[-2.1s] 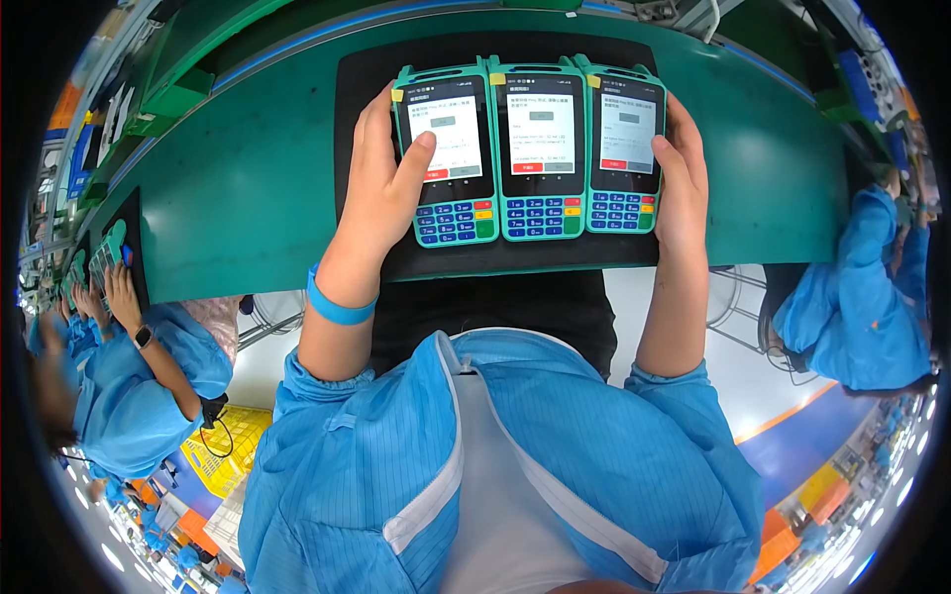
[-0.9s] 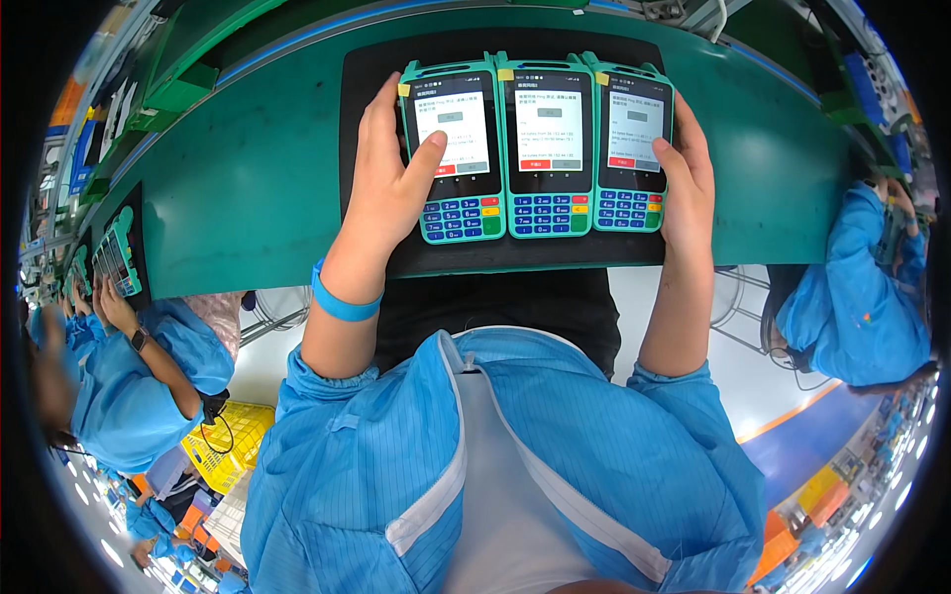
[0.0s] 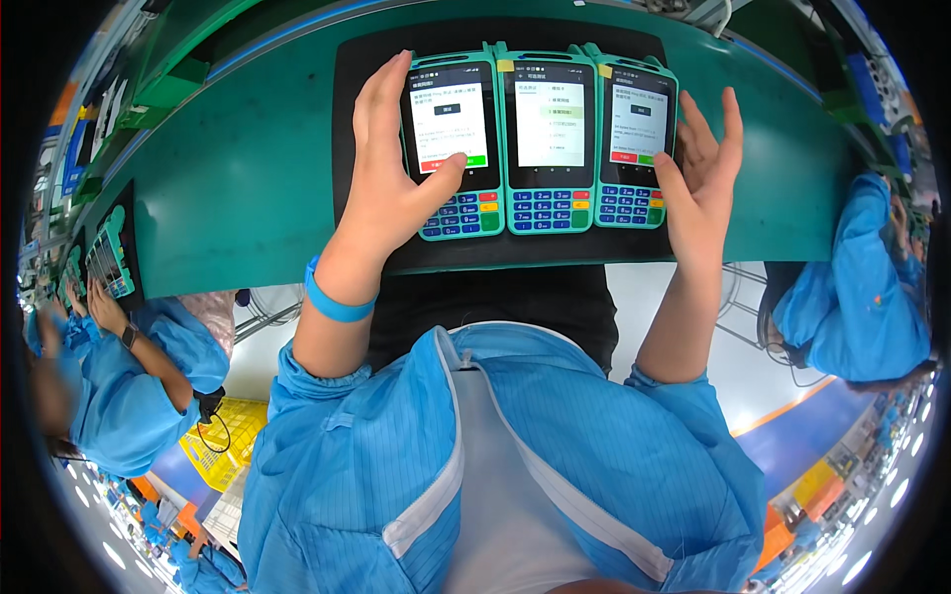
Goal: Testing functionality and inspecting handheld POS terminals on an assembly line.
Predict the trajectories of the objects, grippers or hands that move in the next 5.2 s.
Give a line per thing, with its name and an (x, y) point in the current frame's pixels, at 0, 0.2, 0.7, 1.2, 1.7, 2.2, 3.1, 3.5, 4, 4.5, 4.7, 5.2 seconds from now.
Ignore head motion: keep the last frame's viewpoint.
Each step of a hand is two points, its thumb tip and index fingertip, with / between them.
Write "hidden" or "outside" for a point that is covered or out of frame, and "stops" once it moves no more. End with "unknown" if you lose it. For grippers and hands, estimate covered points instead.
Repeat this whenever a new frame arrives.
black work mat: (499, 144) (499, 144) (499, 144) (499, 144) (499, 144) (499, 144) (524, 135) (538, 115) (550, 114) stops
teal POS terminal: (452, 143) (452, 143) (452, 143) (452, 143) (452, 143) (452, 143) (468, 128) (488, 109) (499, 106) stops
teal POS terminal: (550, 140) (550, 140) (550, 140) (550, 140) (550, 140) (550, 140) (563, 128) (584, 111) (595, 111) stops
teal POS terminal: (637, 141) (637, 141) (637, 141) (637, 141) (637, 141) (637, 141) (647, 132) (663, 116) (671, 118) stops
left hand: (452, 160)/(411, 61) (446, 157)/(410, 60) (430, 145)/(444, 106) (427, 144)/(447, 110) (430, 141)/(444, 102) (334, 155)/(300, 121) (370, 178)/(334, 165) (397, 155)/(347, 139) (409, 130)/(369, 83) (487, 169)/(452, 88) (487, 148)/(459, 78) (489, 133)/(465, 68)
right hand: (655, 156)/(720, 94) (657, 158)/(710, 93) (651, 152)/(652, 112) (596, 162)/(588, 110) (631, 160)/(637, 106) (708, 159)/(726, 126) (692, 162)/(706, 107) (696, 141)/(707, 92) (677, 134)/(697, 97) (685, 142)/(699, 104) stops

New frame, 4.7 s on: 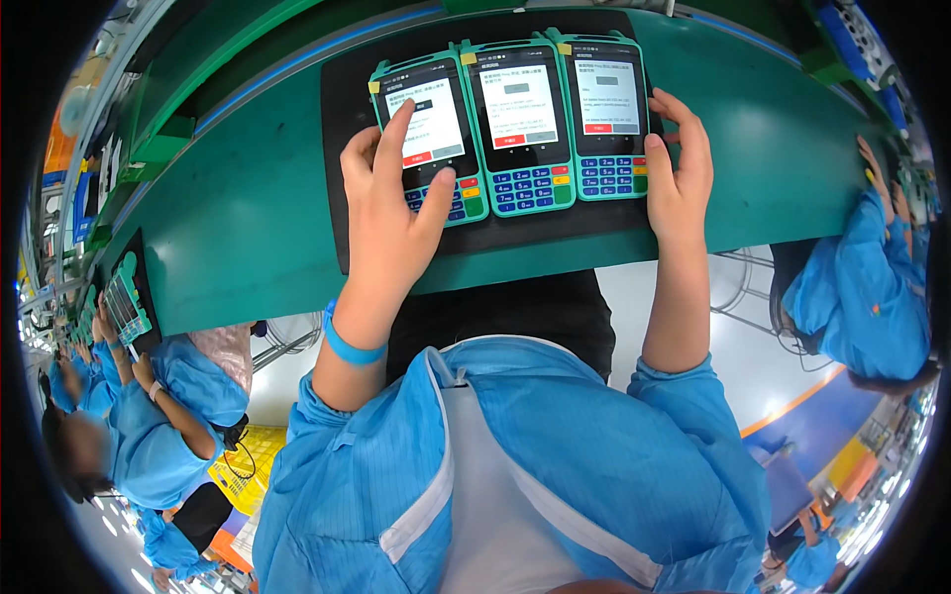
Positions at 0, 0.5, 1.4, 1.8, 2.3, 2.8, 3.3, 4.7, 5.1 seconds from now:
left hand: (444, 177)/(408, 115) (444, 162)/(412, 103) (431, 154)/(407, 101) (439, 156)/(411, 103) (441, 155)/(412, 103) (439, 155)/(410, 104) (433, 157)/(402, 104) (452, 147)/(380, 91) (322, 161)/(311, 146)
right hand: (649, 137)/(657, 96) (650, 138)/(659, 97) (651, 136)/(662, 97) (654, 139)/(664, 100) (655, 154)/(650, 129) (612, 181)/(603, 151) (568, 187)/(560, 147) (663, 120)/(668, 76) (679, 147)/(694, 101)

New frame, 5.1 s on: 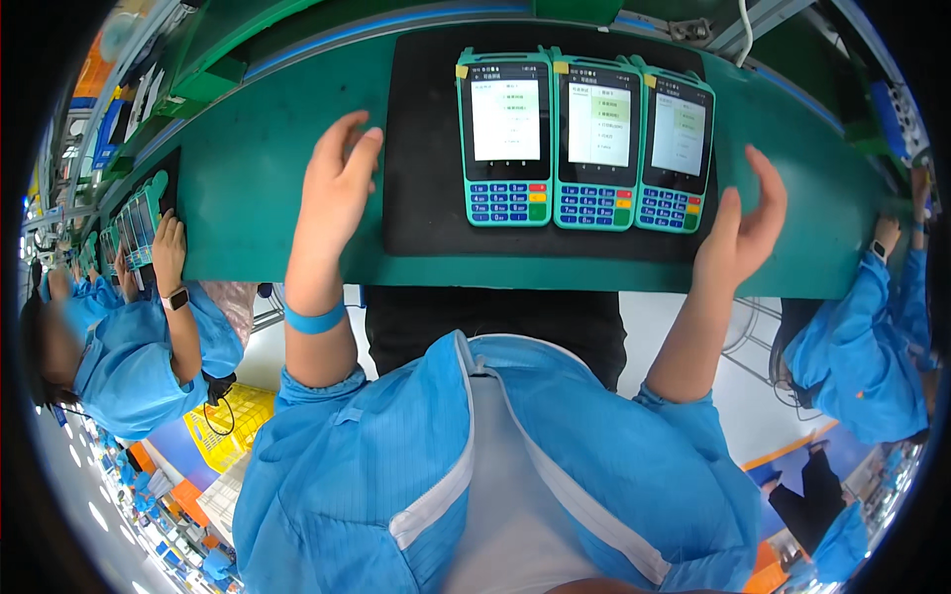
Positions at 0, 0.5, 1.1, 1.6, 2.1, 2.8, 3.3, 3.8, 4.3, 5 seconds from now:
black work mat: (547, 146) (569, 146) (744, 195) (796, 211) (833, 224) hidden hidden hidden hidden hidden
teal POS terminal: (505, 138) (530, 136) (753, 200) (806, 214) (834, 227) hidden hidden hidden hidden hidden
teal POS terminal: (599, 143) (624, 144) (798, 218) (836, 232) (856, 237) hidden hidden hidden hidden hidden
teal POS terminal: (676, 150) (700, 154) (828, 228) (857, 244) (876, 250) hidden hidden hidden hidden hidden
left hand: (377, 132)/(365, 115) (407, 88)/(399, 87) (635, 110)/(643, 139) (378, 202)/(426, 194) (362, 234)/(396, 218) (547, 168)/(539, 156) (535, 162)/(529, 146) (524, 180)/(519, 172) stops
right hand: (725, 190)/(747, 151) (606, 247)/(603, 216) (632, 192)/(639, 139) (725, 192)/(722, 152) (777, 212)/(779, 179) (591, 119)/(585, 111) (594, 110)/(594, 109) (593, 134)/(596, 128) (587, 129)/(589, 126) (583, 123)/(580, 119)

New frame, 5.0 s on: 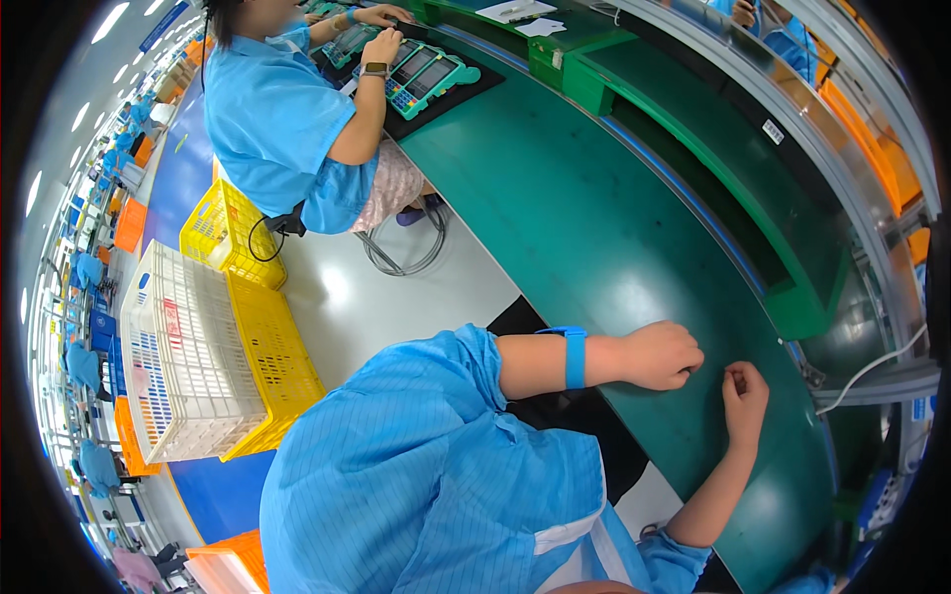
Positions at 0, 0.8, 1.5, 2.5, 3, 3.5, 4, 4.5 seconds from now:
black work mat: (423, 83) (423, 83) (423, 83) (423, 83) (423, 83) (415, 80) (463, 105) (602, 252)
teal POS terminal: hidden hidden (378, 57) (378, 57) (378, 57) (377, 58) (409, 72) (549, 189)
teal POS terminal: hidden hidden (393, 65) (393, 65) (393, 65) (392, 67) (429, 81) (585, 219)
teal POS terminal: (413, 71) (413, 71) (413, 71) (413, 71) (413, 71) (408, 75) (455, 94) (626, 252)
teal POS terminal: (431, 83) (431, 83) (431, 83) (431, 83) (431, 83) (428, 85) (486, 109) (668, 288)
left hand: (684, 376)/(686, 370) (683, 377)/(685, 371) (681, 376)/(682, 372) (558, 297)/(574, 292) (561, 295)/(575, 289) (413, 132)/(385, 128) (466, 167)/(457, 161) (634, 387)/(621, 377)

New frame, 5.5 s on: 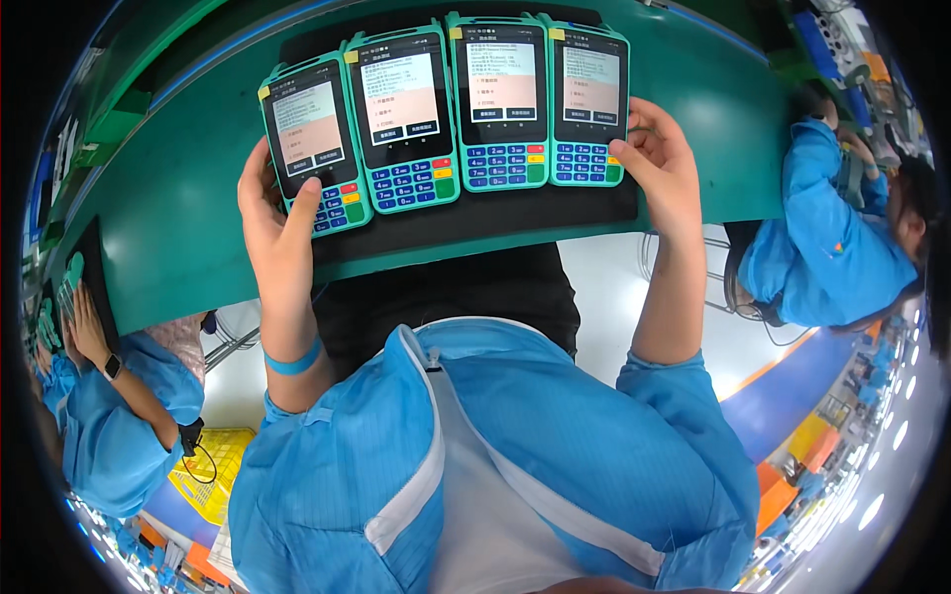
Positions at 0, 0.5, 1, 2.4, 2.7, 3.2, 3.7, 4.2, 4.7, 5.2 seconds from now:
black work mat: (453, 137) (432, 129) stops
teal POS terminal: (502, 104) (482, 97) stops
left hand: (314, 178)/(270, 141) (341, 181)/(268, 142) (328, 179)/(265, 144) (323, 186)/(286, 130) (322, 186)/(280, 134) (323, 173)/(290, 121) (343, 169)/(310, 114) (327, 170)/(289, 119) (290, 168)/(258, 129) (230, 179)/(239, 179)
right hand: (616, 143)/(623, 103) (561, 179)/(550, 140) (523, 202)/(511, 155) (451, 153)/(449, 91) (403, 168)/(385, 105) (521, 131)/(526, 81) (519, 128)/(520, 76) (456, 143)/(454, 86) (582, 121)/(596, 77) (619, 111)/(633, 73)

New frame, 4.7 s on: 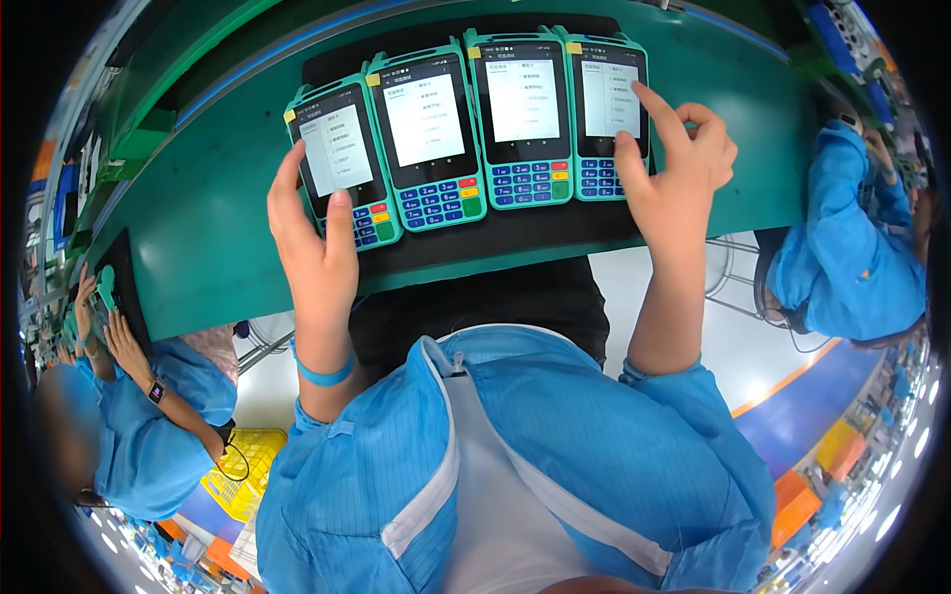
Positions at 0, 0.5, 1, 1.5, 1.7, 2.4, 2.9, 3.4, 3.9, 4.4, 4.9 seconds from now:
black work mat: (475, 150) (475, 150) (479, 145) (506, 107) stops
teal POS terminal: (340, 168) (340, 168) (346, 163) (378, 113) (379, 112) (390, 117) stops
teal POS terminal: (426, 138) (426, 138) (431, 133) (466, 91) (466, 90) (478, 96) stops
teal POS terminal: (523, 120) (523, 120) (526, 115) (553, 80) (555, 80) (567, 86) stops
teal POS terminal: (611, 116) (611, 116) (615, 114) (634, 84) (634, 83) (643, 90) stops
left hand: (335, 189)/(298, 149) (270, 196)/(278, 195) (289, 169)/(309, 195) (319, 125)/(333, 153) (321, 122)/(330, 147) (402, 156)/(320, 92) (408, 162)/(325, 93) (410, 159)/(338, 91) (413, 162)/(348, 94) stops
right hand: (622, 141)/(635, 97) (656, 130)/(669, 90) (654, 120)/(643, 93) (669, 92)/(656, 71) (664, 93)/(658, 66) (655, 110)/(686, 54) (663, 114)/(691, 57) (655, 118)/(679, 58) (657, 120)/(677, 60) (654, 120)/(673, 59) (612, 156)/(601, 106)

